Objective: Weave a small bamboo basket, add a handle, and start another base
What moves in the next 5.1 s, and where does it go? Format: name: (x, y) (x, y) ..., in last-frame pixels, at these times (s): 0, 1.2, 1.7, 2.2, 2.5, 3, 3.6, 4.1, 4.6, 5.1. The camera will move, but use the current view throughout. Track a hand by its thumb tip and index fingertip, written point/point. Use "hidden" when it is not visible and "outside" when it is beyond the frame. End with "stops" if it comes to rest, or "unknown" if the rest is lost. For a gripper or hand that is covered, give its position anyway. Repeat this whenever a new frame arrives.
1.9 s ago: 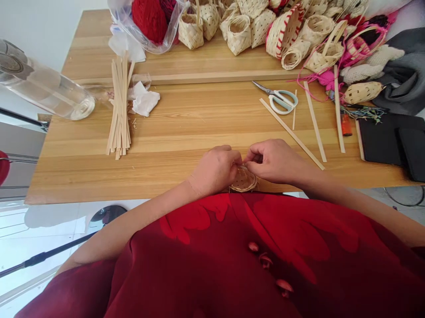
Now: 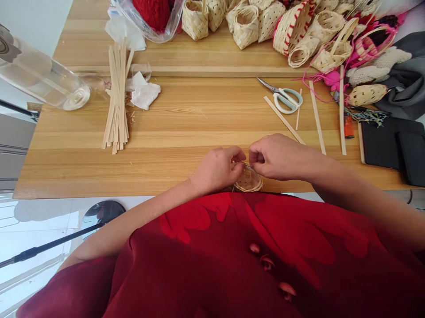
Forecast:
small unfinished woven bamboo basket: (248, 178) (247, 178) (245, 176) (243, 175) (243, 175) (243, 174) (241, 175) (242, 179) (229, 161) (224, 150)
left hand: (237, 163)/(243, 162) (232, 164)/(238, 160) (232, 162)/(239, 155) (230, 162)/(239, 153) (231, 161)/(237, 159) (231, 161)/(241, 148) (232, 161)/(235, 162) (234, 165)/(236, 166) (241, 146)/(237, 150) (232, 129)/(237, 121)
right hand: (260, 165)/(256, 168) (254, 160)/(249, 166) (243, 160)/(245, 162) (246, 162)/(247, 169) (248, 161)/(245, 165) (243, 158)/(242, 159) (246, 162)/(243, 165) (247, 164)/(245, 167) (244, 153)/(239, 138) (242, 149)/(240, 145)

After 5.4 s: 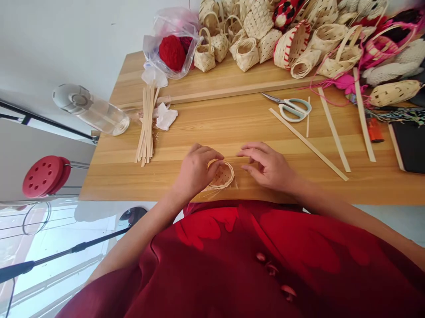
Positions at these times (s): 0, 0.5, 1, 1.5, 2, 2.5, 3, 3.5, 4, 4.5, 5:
small unfinished woven bamboo basket: (220, 175) (214, 182) (231, 138) (246, 121) (242, 126) (242, 126) (246, 121) (245, 120) stops
left hand: (223, 161)/(224, 162) (209, 169)/(214, 166) (230, 144)/(229, 145) (240, 126)/(241, 130) (239, 134)/(236, 140) (238, 133)/(236, 138) (240, 131)/(245, 132) (239, 128)/(244, 131) (243, 127)/(245, 129) (246, 128)/(246, 120) (244, 125)/(243, 127)
right hand: (244, 166)/(236, 158) (224, 186)/(222, 187) (237, 147)/(238, 148) (246, 131)/(245, 126) (243, 136)/(245, 140) (243, 135)/(244, 141) (246, 129)/(247, 135) (247, 127)/(246, 134) (248, 127)/(248, 126) (248, 128)/(245, 115) (248, 128)/(247, 107)

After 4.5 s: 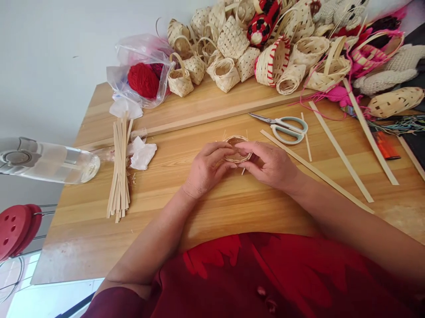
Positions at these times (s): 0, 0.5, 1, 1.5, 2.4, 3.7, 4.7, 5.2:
left hand: (238, 164)/(237, 154) (235, 161)/(234, 161) (238, 165)/(235, 149) (241, 169)/(233, 165) (242, 171)/(228, 168) (238, 172)/(235, 158) (236, 168)/(232, 161) (238, 174)/(235, 157)
right hand: (241, 162)/(235, 149) (241, 164)/(236, 141) (239, 164)/(232, 160) (242, 162)/(236, 163) (239, 163)/(242, 169) (239, 165)/(237, 167) (239, 164)/(237, 166) (243, 162)/(241, 167)

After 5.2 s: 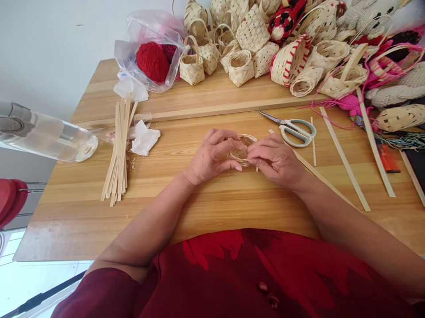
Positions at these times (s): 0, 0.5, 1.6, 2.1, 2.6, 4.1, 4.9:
left hand: (244, 169)/(241, 152) (247, 164)/(240, 161) (242, 163)/(237, 168) (239, 159)/(237, 160) (240, 156)/(241, 159) (238, 160)/(234, 157) (241, 162)/(237, 152)
right hand: (249, 158)/(247, 163) (244, 158)/(245, 164) (242, 167)/(241, 162) (245, 161)/(239, 160) (245, 157)/(246, 158) (244, 160)/(245, 157) (241, 162)/(243, 160)

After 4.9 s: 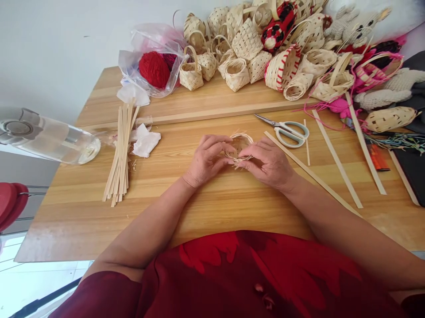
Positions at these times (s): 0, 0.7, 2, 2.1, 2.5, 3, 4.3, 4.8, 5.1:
small unfinished woven bamboo basket: (240, 148) (236, 155) (243, 158) (242, 157) (238, 157) (237, 153) (233, 149) (233, 155) (232, 153)
left hand: (237, 162)/(234, 153) (237, 166)/(236, 169) (240, 167)/(236, 170) (240, 167)/(234, 171) (236, 170)/(232, 173) (243, 175)/(240, 156) (234, 163)/(230, 162) (233, 166)/(229, 169) (236, 159)/(232, 151)
right hand: (238, 162)/(239, 160) (242, 172)/(237, 158) (242, 165)/(239, 163) (243, 165)/(240, 163) (240, 166)/(244, 164) (241, 168)/(236, 156) (239, 163)/(232, 159) (232, 173)/(238, 166) (234, 168)/(239, 162)

